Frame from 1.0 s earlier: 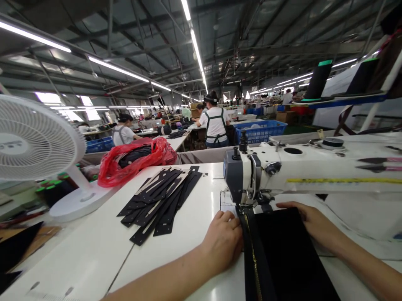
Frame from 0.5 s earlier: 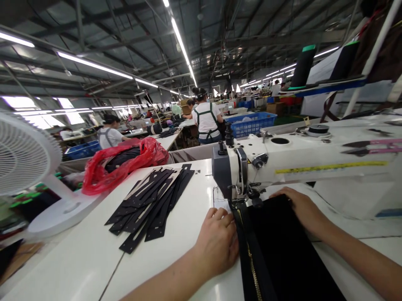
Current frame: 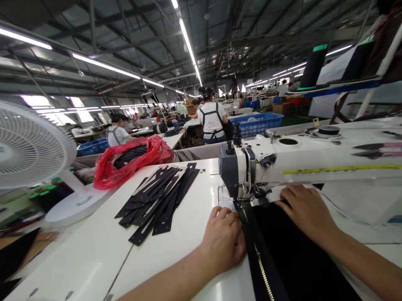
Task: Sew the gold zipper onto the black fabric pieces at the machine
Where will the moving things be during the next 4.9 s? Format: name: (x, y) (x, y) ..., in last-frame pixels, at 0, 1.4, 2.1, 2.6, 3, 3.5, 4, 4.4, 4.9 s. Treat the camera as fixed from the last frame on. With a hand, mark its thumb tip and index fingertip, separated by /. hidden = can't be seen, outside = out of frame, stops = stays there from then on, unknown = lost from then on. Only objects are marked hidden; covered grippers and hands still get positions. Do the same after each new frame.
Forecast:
black fabric panel with gold zipper: (289, 255) (287, 251) (286, 249) (287, 240) (281, 229) (275, 216) (275, 206) (275, 206) (272, 207)
left hand: (243, 235)/(242, 232) (238, 227)/(246, 223) (244, 243)/(251, 236) (248, 250)/(253, 243) (243, 237)/(249, 232) (241, 227)/(247, 223) (239, 225)/(244, 220) (246, 237)/(250, 226) (241, 237)/(249, 226)
right hand: (277, 200)/(279, 204) (253, 227)/(245, 225) (260, 242)/(258, 248) (265, 260)/(246, 234) (261, 243)/(247, 226) (257, 223)/(243, 213) (250, 209)/(243, 210) (248, 209)/(252, 211) (249, 222)/(249, 210)

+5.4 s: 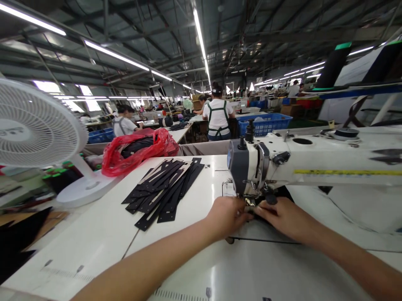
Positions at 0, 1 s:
right hand: (256, 211)/(257, 220) (261, 217)/(246, 212)

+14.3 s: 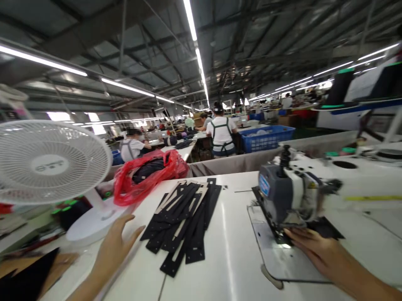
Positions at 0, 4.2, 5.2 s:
black fabric panel with gold zipper: hidden (360, 287) (351, 274)
left hand: (141, 227)/(135, 218) (289, 256)/(291, 253) (289, 248)/(290, 251)

